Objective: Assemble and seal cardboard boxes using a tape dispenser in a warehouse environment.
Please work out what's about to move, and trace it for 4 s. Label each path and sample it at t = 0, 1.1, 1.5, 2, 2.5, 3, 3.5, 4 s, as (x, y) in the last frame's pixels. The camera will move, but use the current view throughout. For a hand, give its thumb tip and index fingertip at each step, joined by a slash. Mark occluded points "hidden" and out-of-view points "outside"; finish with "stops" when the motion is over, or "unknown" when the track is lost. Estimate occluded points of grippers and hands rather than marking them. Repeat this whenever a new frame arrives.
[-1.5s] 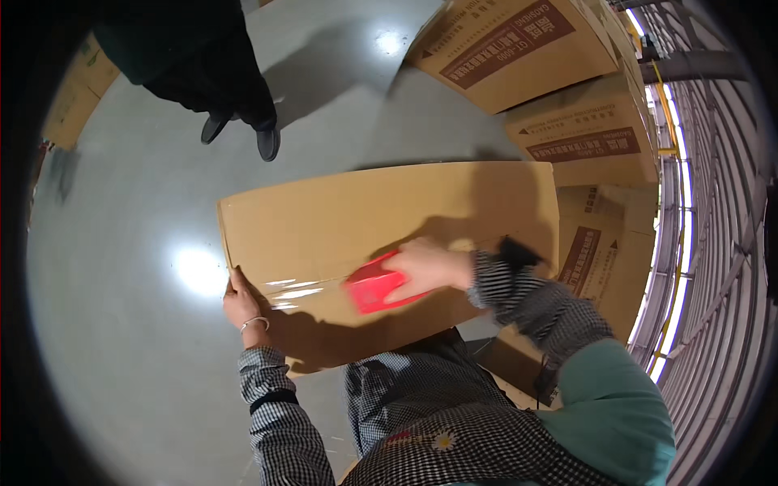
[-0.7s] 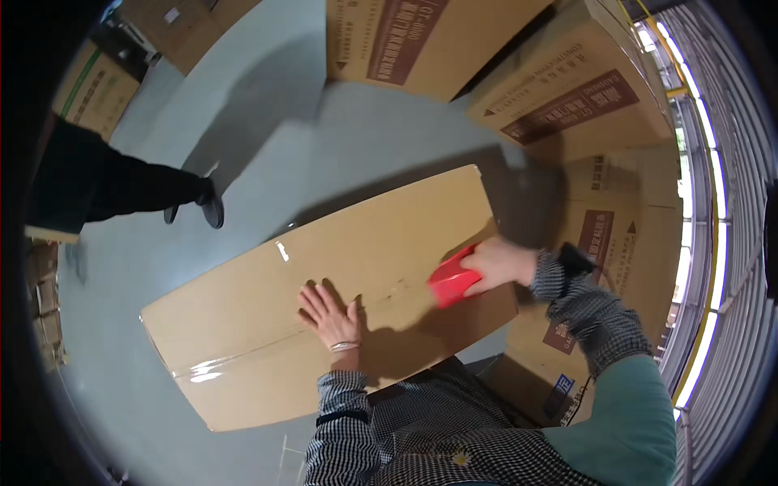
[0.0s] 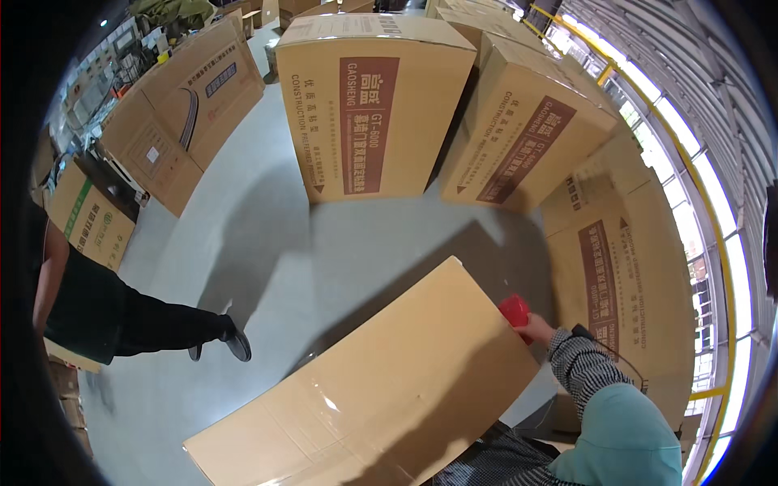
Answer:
red tape dispenser: (515, 313) (695, 368) (656, 440) (643, 462) (647, 470) (666, 464) outside outside
large cardboard box with maroon label: (371, 389) (425, 179) (439, 182) stops
large cardboard box with maroon label: (614, 286) (614, 286) (614, 286) (633, 286) (622, 282) (583, 351) (574, 390) (431, 423)
left hand: outside (449, 234)/(433, 177) (643, 279)/(651, 262) (677, 317)/(686, 312) (667, 318)/(670, 314) (608, 475)/(610, 475) (598, 457)/(596, 456) outside
right hand: (522, 324)/(528, 317) (690, 372)/(695, 363) (653, 442)/(653, 441) (642, 459)/(641, 467) (648, 466)/(643, 474) (661, 469)/(664, 468) outside outside

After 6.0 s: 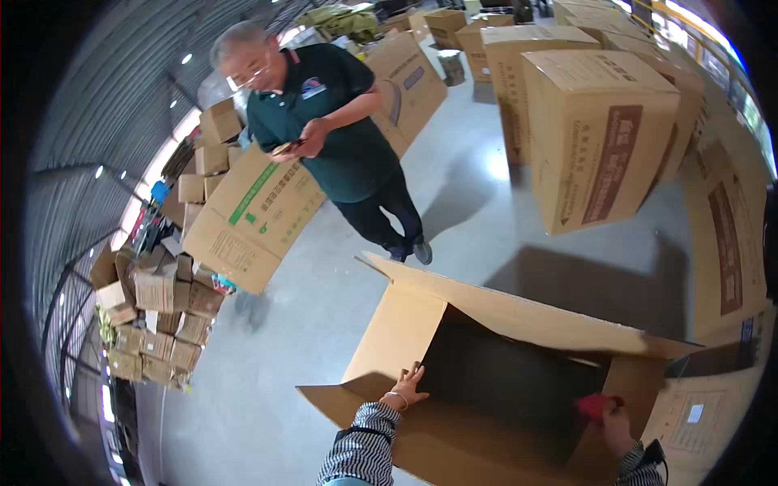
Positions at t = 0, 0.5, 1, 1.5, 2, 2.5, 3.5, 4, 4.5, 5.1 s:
red tape dispenser: (597, 407) (602, 307) (567, 371) (511, 413) (515, 404) (528, 420) (513, 410) (539, 396) stops
large cardboard box with maroon label: (498, 383) (509, 383) (504, 381) (515, 383) (537, 377) (537, 377) (537, 377) (537, 377) (524, 397) (528, 394)
left hand: (422, 395)/(417, 369) (388, 384)/(384, 373) (442, 384)/(439, 374) (491, 386)/(501, 374) (530, 378)/(532, 389) (557, 271)/(558, 282) (533, 364)/(536, 389) (556, 323)/(560, 326) (546, 342)/(543, 325) (514, 354)/(521, 336)
right hand: (608, 409)/(612, 397) (595, 336)/(614, 309) (574, 374)/(573, 359) (500, 429)/(514, 414) (500, 423)/(516, 408) (521, 429)/(530, 428) (496, 426)/(513, 415) (531, 407)/(540, 407) (538, 401)/(541, 404) (539, 399)/(539, 400)

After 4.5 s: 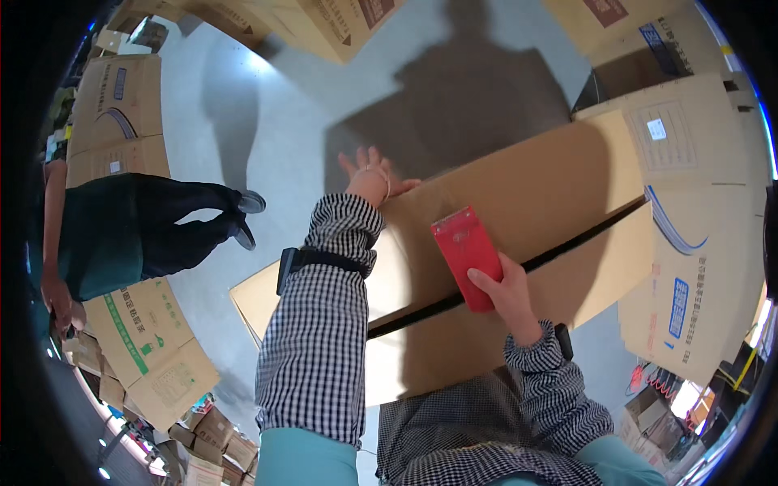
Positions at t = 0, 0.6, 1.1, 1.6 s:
red tape dispenser: (468, 256) (463, 259) (507, 391) (484, 388)
large cardboard box with maroon label: (450, 261) (449, 271) (430, 285) (427, 303)
left hand: (412, 182)/(391, 166) (385, 249)/(370, 222) (445, 312)/(409, 287) (432, 342)/(407, 311)
right hand: (470, 273)/(477, 266) (469, 267)/(470, 262) (508, 403)/(511, 391) (481, 388)/(486, 380)

